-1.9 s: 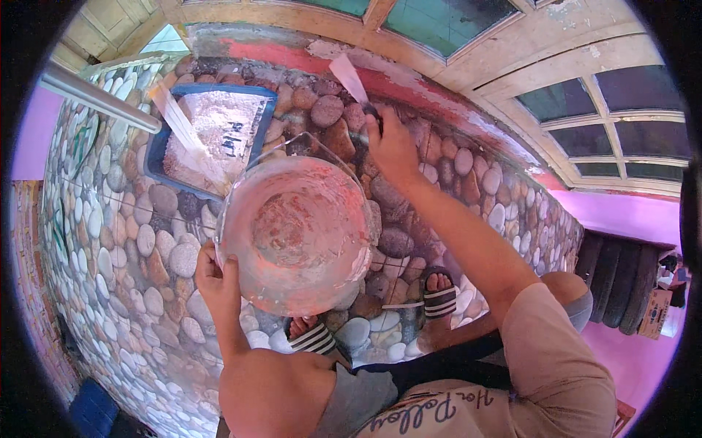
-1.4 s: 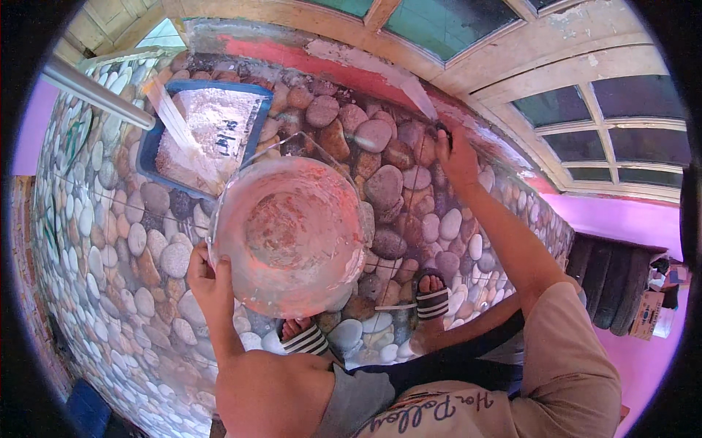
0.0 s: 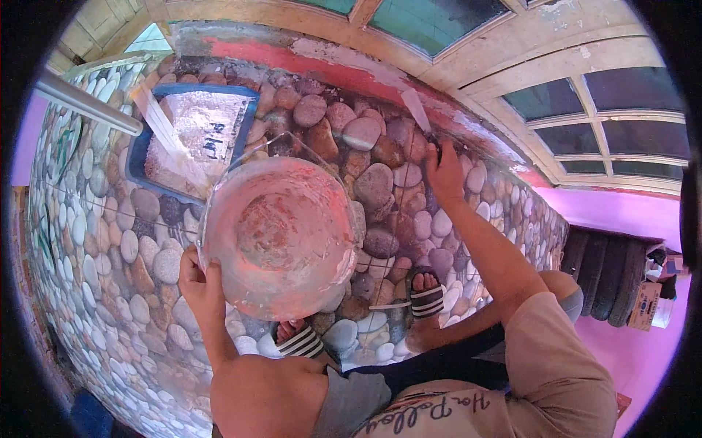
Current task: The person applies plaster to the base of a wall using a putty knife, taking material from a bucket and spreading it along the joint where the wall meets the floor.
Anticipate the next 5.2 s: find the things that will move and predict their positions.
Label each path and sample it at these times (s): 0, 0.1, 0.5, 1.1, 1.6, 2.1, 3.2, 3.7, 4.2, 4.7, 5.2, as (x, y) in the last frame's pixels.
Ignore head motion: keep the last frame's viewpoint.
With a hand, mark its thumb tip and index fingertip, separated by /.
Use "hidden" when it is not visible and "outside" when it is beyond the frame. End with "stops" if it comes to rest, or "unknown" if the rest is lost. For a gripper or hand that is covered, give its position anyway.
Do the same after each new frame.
putty knife with black handle: (422, 120) (407, 118) (423, 118) (332, 86) (339, 64) (336, 69) (320, 216) (319, 218) (312, 195) (311, 200) (324, 211)
plaster-coated pink bucket: (280, 238) (281, 237) (281, 239) (281, 237) (280, 238) (274, 228) (290, 216) stops
left hand: (212, 260)/(208, 265) (213, 260)/(208, 267) (213, 260)/(208, 267) (216, 263)/(212, 261) (220, 266)/(214, 263) (214, 257)/(209, 254) (256, 231)/(246, 241) (256, 232)/(248, 242) (261, 232)/(250, 243) (254, 228)/(246, 240) (260, 230)/(249, 242)
right hand: (430, 146)/(437, 140) (420, 142)/(427, 136) (431, 141)/(438, 138) (352, 106)/(362, 99) (354, 78)/(363, 72) (355, 83)/(366, 75) (340, 213)/(340, 207) (337, 218)/(333, 208) (342, 210)/(324, 194) (344, 216)/(321, 194) (353, 222)/(345, 206)

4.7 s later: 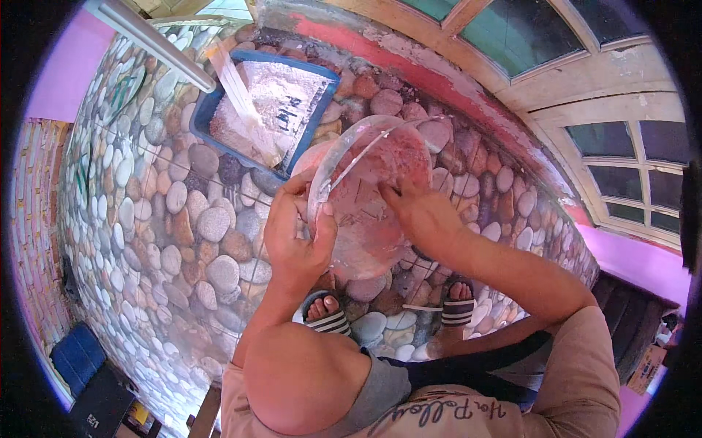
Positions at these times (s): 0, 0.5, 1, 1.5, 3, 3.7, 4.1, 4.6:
putty knife with black handle: (377, 188) (387, 202) (387, 202) (376, 214) (420, 73) (421, 65) (407, 58) (405, 60)
plaster-coated pink bucket: (364, 197) (366, 198) (365, 198) (362, 199) (331, 204) stops
left hand: (326, 201)/(314, 212) (331, 205)/(318, 214) (328, 205)/(317, 213) (323, 206)/(314, 214) (258, 220)/(262, 231) stops
right hand: (406, 210)/(388, 185) (413, 218)/(407, 201) (403, 211)/(400, 200) (400, 222)/(393, 210) (438, 95)/(436, 97) (439, 77)/(440, 88) (429, 75)/(428, 87) (424, 77)/(424, 85)

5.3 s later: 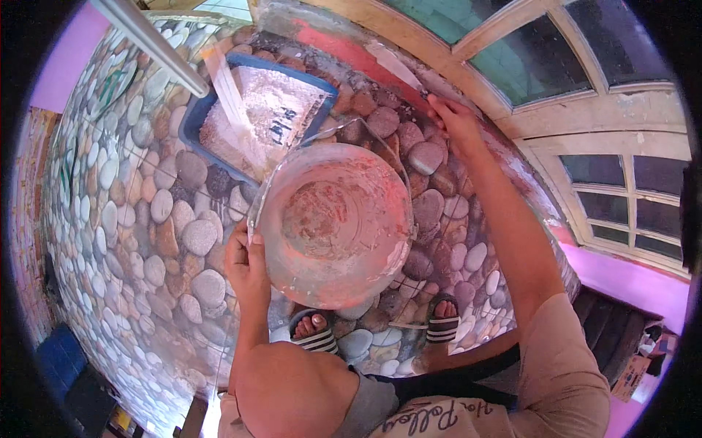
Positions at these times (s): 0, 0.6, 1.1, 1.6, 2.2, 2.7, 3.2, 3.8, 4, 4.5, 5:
putty knife with black handle: (416, 84) (416, 92) (412, 102) (424, 109) (418, 113) (418, 108) (439, 120) (424, 208) (364, 224) (359, 210) (363, 231)
plaster-coated pink bucket: (332, 226) (331, 226) (331, 226) (331, 226) (331, 227) (334, 227) (334, 227) (327, 229) (341, 229) (349, 230) (352, 235)
left hand: (253, 236)/(256, 250) (256, 239)/(258, 250) (255, 239)/(257, 250) (255, 237)/(257, 247) (255, 237)/(257, 248) (255, 237)/(257, 247) (255, 236)/(258, 249) (260, 236)/(258, 246) (283, 232)/(274, 243) (296, 231)/(290, 239) (306, 239)/(296, 248)
right hand: (426, 97)/(424, 105) (430, 108)/(427, 114) (426, 122)/(423, 128) (430, 131)/(430, 132) (430, 132)/(422, 143) (431, 125)/(416, 133) (446, 140)/(431, 146) (458, 217)/(451, 187) (403, 250)/(388, 223) (389, 242)/(374, 211) (386, 254)/(382, 231)

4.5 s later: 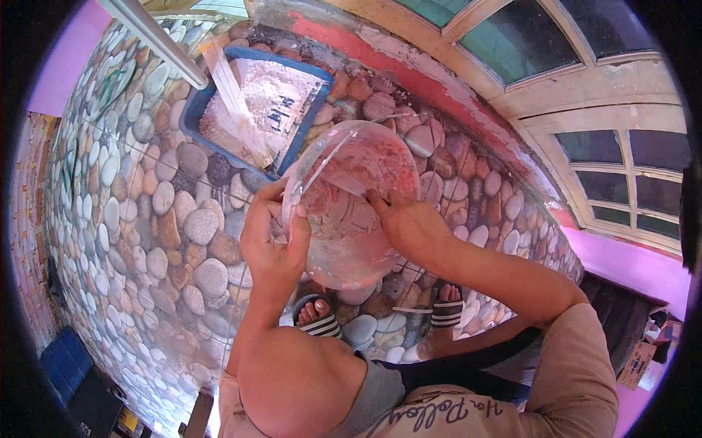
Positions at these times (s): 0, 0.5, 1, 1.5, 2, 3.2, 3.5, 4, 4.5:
putty knife with black handle: (360, 191) (364, 211) (359, 227) (366, 219) (378, 224) (432, 94) (405, 69) (395, 54) (400, 64)
plaster-coated pink bucket: (351, 205) (353, 209) (356, 210) (360, 211) (355, 214) (329, 215) stops
left hand: (298, 207)/(292, 215) (308, 214)/(299, 223) (308, 213)/(300, 224) (313, 212)/(304, 222) (309, 211)/(300, 222) (254, 218)/(256, 231) stops
right hand: (391, 222)/(375, 191) (388, 234)/(383, 212) (385, 239)/(379, 228) (382, 224)/(376, 215) (393, 224)/(392, 218) (469, 94)/(458, 116) (430, 83)/(422, 80) (410, 71)/(412, 53) (414, 87)/(419, 71)

